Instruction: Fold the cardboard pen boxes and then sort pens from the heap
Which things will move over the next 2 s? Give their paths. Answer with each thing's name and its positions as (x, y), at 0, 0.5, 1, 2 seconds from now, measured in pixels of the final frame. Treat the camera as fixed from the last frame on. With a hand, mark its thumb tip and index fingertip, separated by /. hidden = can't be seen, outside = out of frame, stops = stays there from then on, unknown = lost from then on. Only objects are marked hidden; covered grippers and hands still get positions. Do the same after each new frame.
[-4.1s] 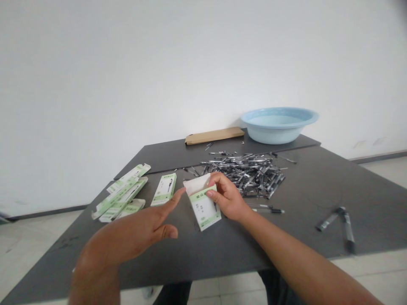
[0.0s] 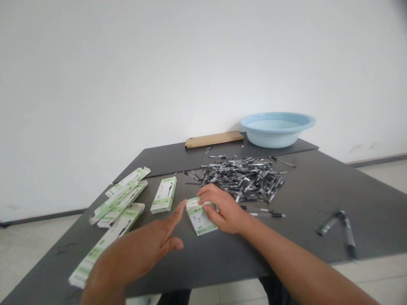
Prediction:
green and white pen box: (201, 217) (201, 217) (209, 208) (201, 197)
right hand: (207, 209)/(197, 206) (208, 213)/(192, 206) (211, 183)/(212, 174) (199, 210)/(191, 201)

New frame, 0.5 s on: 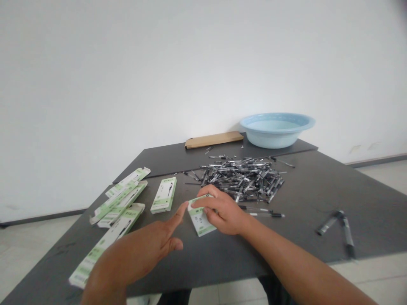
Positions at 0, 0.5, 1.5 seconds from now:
green and white pen box: (201, 217) (209, 208) (201, 197)
right hand: (208, 212)/(192, 205) (211, 183)/(212, 174) (199, 210)/(191, 201)

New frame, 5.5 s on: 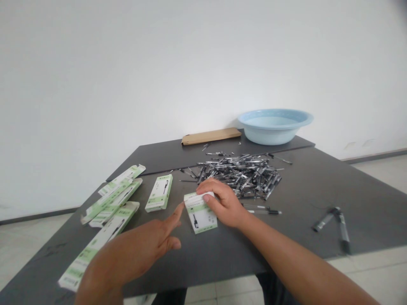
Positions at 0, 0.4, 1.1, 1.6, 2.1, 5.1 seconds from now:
green and white pen box: (200, 213) (199, 215) (188, 217) (181, 209) hidden (168, 183)
green and white pen box: (97, 243) (97, 243) (97, 243) (97, 243) (97, 243) (196, 185)
right hand: (205, 197)/(197, 196) (204, 205)/(194, 197) (201, 211)/(196, 187) (194, 191)/(194, 182) unknown

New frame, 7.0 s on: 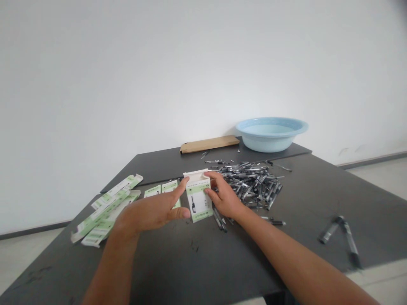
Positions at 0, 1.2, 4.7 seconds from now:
left hand: (192, 211)/(185, 178) (188, 215)/(188, 185) (187, 211)/(187, 199)
right hand: (208, 191)/(205, 175) (204, 178)/(197, 176) (204, 210)/(198, 193)

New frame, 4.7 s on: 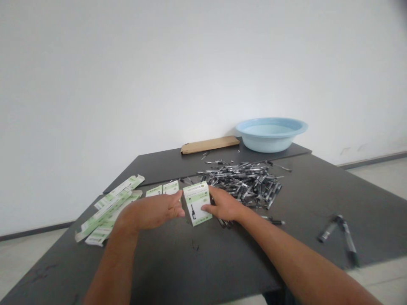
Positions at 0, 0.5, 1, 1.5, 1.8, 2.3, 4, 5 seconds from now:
green and white pen box: (198, 203) (204, 197) (205, 190) (199, 183) (197, 191) (197, 202) (199, 213) (200, 214)
left hand: (188, 210)/(188, 199) (185, 205)/(184, 182) (185, 208)/(185, 180) (184, 211)/(185, 183) (178, 213)/(181, 183) (177, 219)/(179, 186) unknown
right hand: (204, 209)/(199, 192) (205, 186)/(208, 170) (204, 193)/(198, 185) (202, 192)/(199, 185) (201, 199)/(198, 184) (201, 199)/(203, 174) (207, 191)/(197, 189) (206, 192)/(203, 193)

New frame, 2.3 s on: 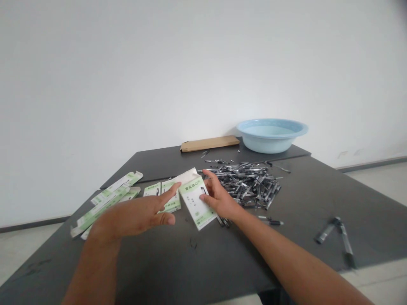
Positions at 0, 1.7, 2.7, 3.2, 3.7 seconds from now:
green and white pen box: (196, 200) (199, 212) stops
right hand: (200, 197)/(204, 172) (208, 190)/(198, 187) (206, 191)/(204, 192) (203, 201)/(192, 194) (203, 204)/(197, 185)

